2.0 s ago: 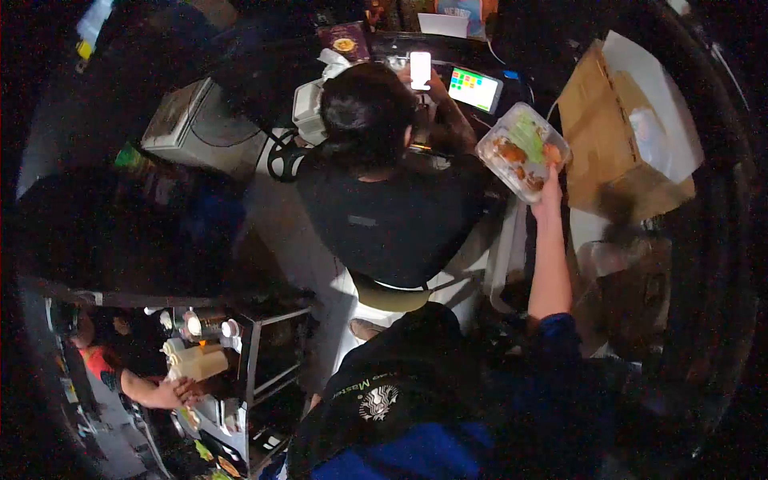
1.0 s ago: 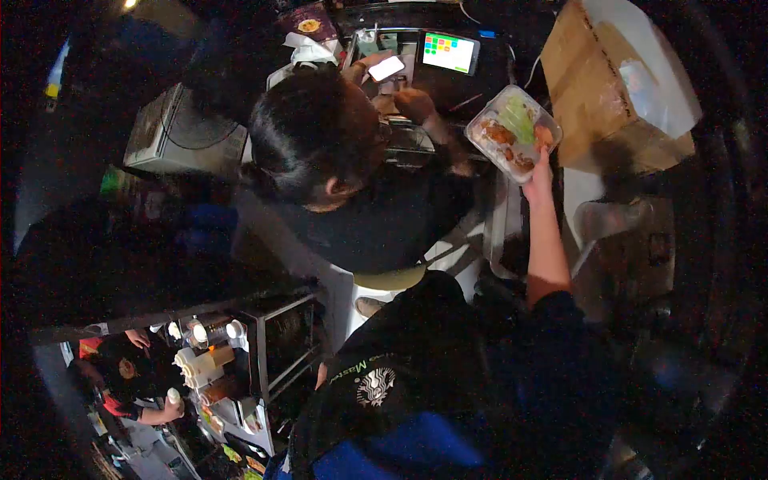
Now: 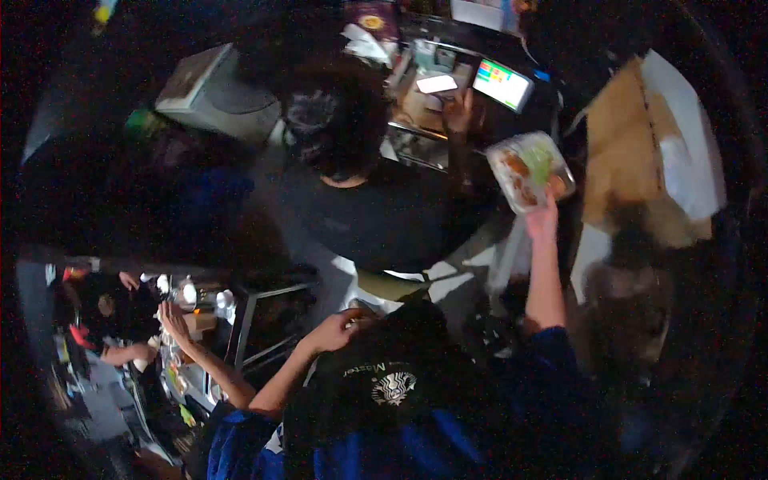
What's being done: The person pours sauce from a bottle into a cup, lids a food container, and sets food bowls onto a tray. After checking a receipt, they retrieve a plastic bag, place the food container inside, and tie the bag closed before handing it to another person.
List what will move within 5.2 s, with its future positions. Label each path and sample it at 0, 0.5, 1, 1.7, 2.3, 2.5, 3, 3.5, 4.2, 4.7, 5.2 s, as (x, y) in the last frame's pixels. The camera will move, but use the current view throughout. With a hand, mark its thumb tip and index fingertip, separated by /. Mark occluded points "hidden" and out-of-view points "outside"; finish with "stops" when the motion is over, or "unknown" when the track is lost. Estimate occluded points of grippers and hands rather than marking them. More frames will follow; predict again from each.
clear lidded food container with meat, lettuce and kimchi: (530, 170) (535, 169) (531, 168) (535, 169) (548, 169) (547, 169) (546, 174) (546, 177) (546, 179) stops
left hand: (361, 325)/(366, 315) (317, 378)/(317, 379) (321, 347)/(324, 347) (321, 343)/(321, 341) (322, 340)/(323, 338) (322, 342)/(322, 339) (323, 340)/(322, 338) (323, 342)/(322, 341) (340, 321)/(344, 315) (338, 314)/(343, 311) (336, 310)/(340, 304)
right hand: (552, 189)/(539, 180) (555, 187)/(542, 175) (550, 186)/(537, 176) (555, 189)/(542, 178) (561, 189)/(547, 180) (561, 191)/(547, 185) (566, 193)/(548, 182) (567, 196)/(548, 185) (567, 199)/(548, 186) (577, 199)/(558, 189) (577, 197)/(557, 189)

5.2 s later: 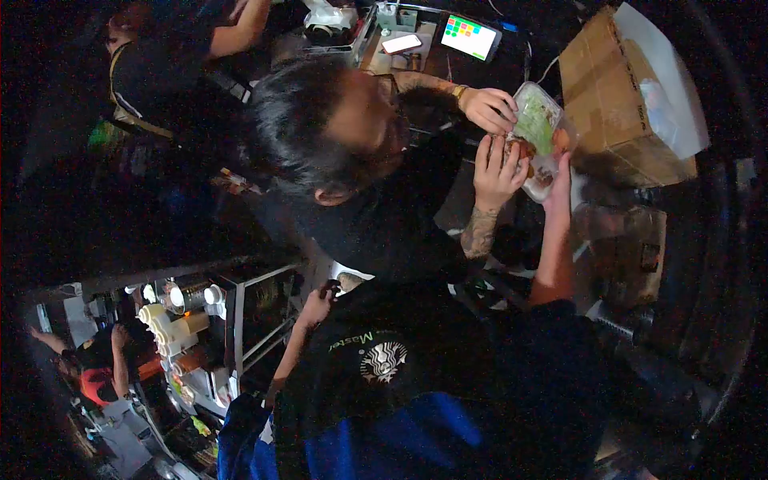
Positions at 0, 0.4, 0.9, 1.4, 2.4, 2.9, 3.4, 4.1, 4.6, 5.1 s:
clear lidded food container with meat, lettuce and kimchi: (535, 139) (534, 145) (517, 288) (233, 362) (208, 400) (212, 403) (208, 402) (214, 405) stops
left hand: (330, 291)/(333, 284) (324, 297)/(329, 293) (292, 332)/(298, 325) (209, 420)/(212, 404) (203, 417)/(205, 414) (207, 416)/(208, 414) (211, 415)/(204, 414) (227, 422)/(222, 418) (227, 414)/(226, 411) (227, 414)/(227, 413)
right hand: (569, 152)/(547, 145) (574, 165)/(547, 149) (406, 267)/(405, 225) (209, 385)/(212, 364) (225, 416)/(224, 414) (227, 400)/(231, 403) stops

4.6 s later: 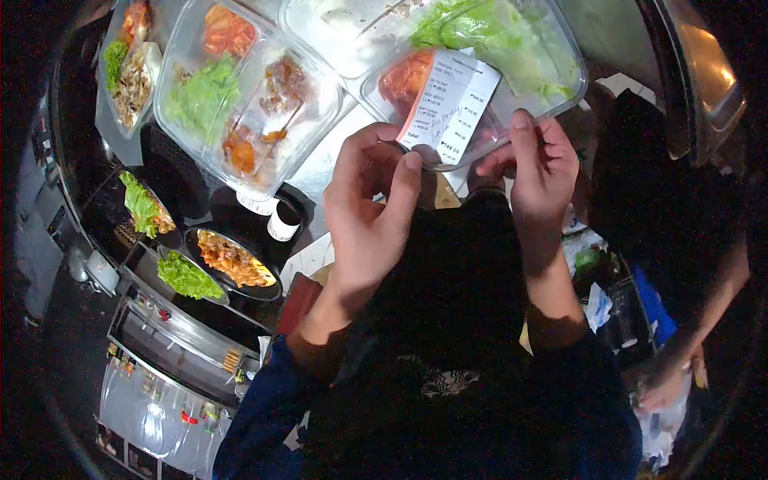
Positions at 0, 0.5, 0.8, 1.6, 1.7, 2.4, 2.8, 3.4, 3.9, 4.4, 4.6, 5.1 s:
small white plastic bag: hidden hidden hidden hidden hidden hidden hidden hidden hidden (681, 424) (674, 413) (643, 426)
bunch of white plastic bags: hidden hidden hidden hidden hidden (658, 463) (668, 436) (664, 437) (667, 431) (665, 435) (662, 420) (662, 420)
left hand: (413, 157)/(398, 135) (400, 156)/(398, 153) (284, 182)/(232, 123) (264, 200)/(194, 160) (265, 200)/(196, 158) (616, 444)/(615, 449) (679, 407)/(683, 403) (686, 431)/(689, 421) (691, 430)/(695, 420) (694, 411)/(696, 407) (685, 391)/(687, 391) (648, 431)/(637, 437)
right hand: (516, 118)/(508, 132) (515, 116)/(502, 130) (515, 113)/(505, 140) (480, 255)/(490, 188) (369, 337)/(316, 206) (369, 282)/(309, 336) (537, 374)/(512, 379) (659, 393)/(652, 386) (672, 421)/(668, 417) (680, 426)/(674, 424) (673, 428)/(672, 421) (636, 434)/(636, 426)

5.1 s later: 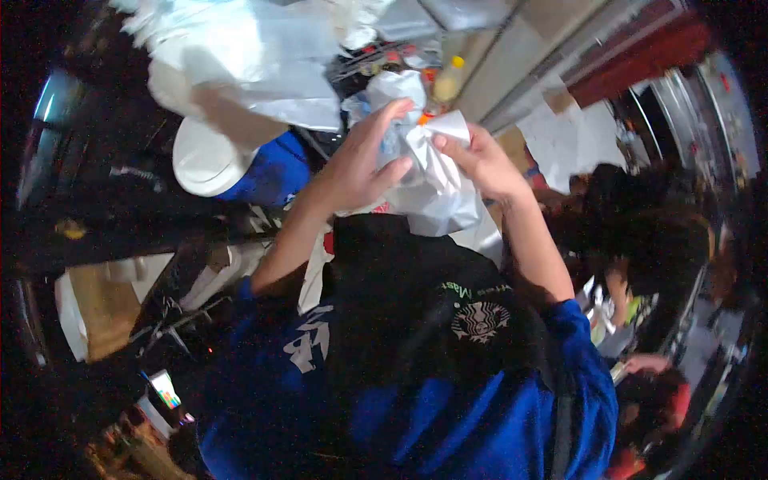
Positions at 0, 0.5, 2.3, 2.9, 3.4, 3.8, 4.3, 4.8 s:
small white plastic bag: (439, 178) (488, 169) (441, 6) outside hidden hidden hidden hidden
bunch of white plastic bags: (228, 60) (228, 60) (228, 60) (228, 60) (228, 60) (228, 60) (228, 60) (240, 70)
bunch of large white plastic bags: hidden hidden hidden hidden outside (126, 47) (75, 121) (75, 121)
left hand: (409, 155)/(410, 109) (468, 110)/(462, 122) (450, 35)/(442, 9) (112, 153)/(116, 143) (197, 66)/(201, 66) (141, 92)/(143, 92) (156, 68)/(156, 57) (198, 109)/(221, 108)
right hand: (437, 139)/(426, 137) (528, 157)/(518, 163) (454, 19)/(452, 6) outside outside (429, 53)/(444, 51) (132, 111)/(130, 103) (166, 114)/(163, 84)

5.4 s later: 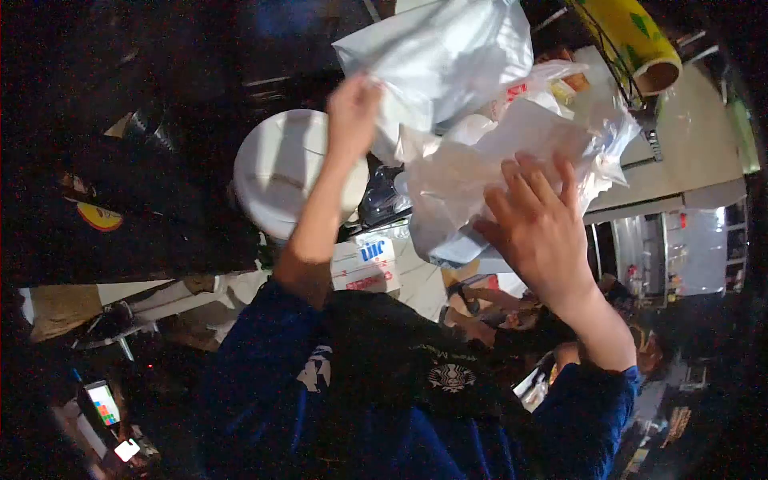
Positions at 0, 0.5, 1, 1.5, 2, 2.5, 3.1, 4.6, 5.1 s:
white plastic carrier bag: hidden hidden hidden hidden (418, 162) (387, 241) (374, 281) (538, 361) (547, 343)
spare white plastic bag: hidden hidden hidden hidden hidden hidden hidden (597, 243) (552, 138)
bunch of white plastic bags: (504, 180) (501, 169) (470, 163) (488, 167) (503, 196) (485, 187) stops
bunch of large white plastic bags: (438, 60) (377, 70) (421, 60) (421, 60) hidden hidden hidden hidden hidden
left hand: (380, 85)/(376, 89) (278, 27)/(273, 7) (379, 122)/(382, 110) (441, 223)/(438, 185) (367, 189)/(359, 178) (357, 252)/(349, 253) (348, 306)/(339, 276) (593, 196)/(589, 190) (527, 127)/(524, 119)
right hand: (489, 224)/(502, 194) (485, 223)/(501, 199) (517, 226)/(503, 190) (530, 238)/(551, 188) (506, 275)/(558, 239) (422, 313)/(430, 303) (393, 303)/(390, 293) (548, 373)/(545, 369) (540, 351)/(543, 346)

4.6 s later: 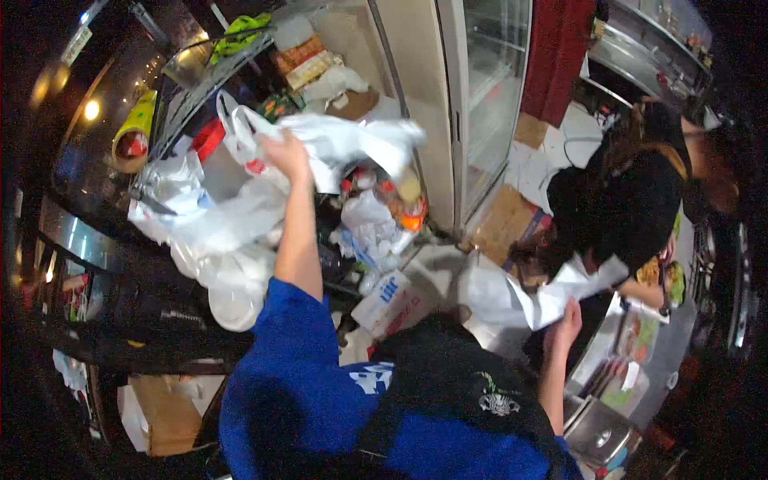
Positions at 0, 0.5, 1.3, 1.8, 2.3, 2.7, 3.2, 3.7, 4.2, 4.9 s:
clear lidded food container with meat, lettuce and kimchi: (640, 336) (640, 336) (640, 336) (640, 336) (640, 336) (640, 336) (644, 338) (654, 332) (650, 337) (627, 410)
white plastic carrier bag: (540, 294) (532, 264) (593, 312) (609, 363) (600, 348) (593, 343) (582, 306) (592, 303) (634, 274) (660, 400)
spare white plastic bag: (350, 144) (347, 97) (406, 116) (406, 116) (406, 116) hidden hidden hidden hidden hidden
left hand: (294, 132)/(289, 134) (329, 115)/(323, 113) (590, 308)/(583, 311) (616, 356)/(604, 357) (581, 314)/(585, 306) (595, 321)/(599, 321) (574, 301)/(581, 296) (593, 293)/(599, 288) (651, 262)/(658, 269) (624, 431)/(628, 437)
right hand: (569, 300)/(562, 298) (523, 282)/(532, 272) (589, 332)/(592, 335) (610, 358)/(606, 359) (626, 374)/(623, 368) (621, 343)/(615, 339) (633, 345)/(629, 345) (643, 347)/(642, 340) (648, 372)/(647, 361) (611, 434)/(617, 426)

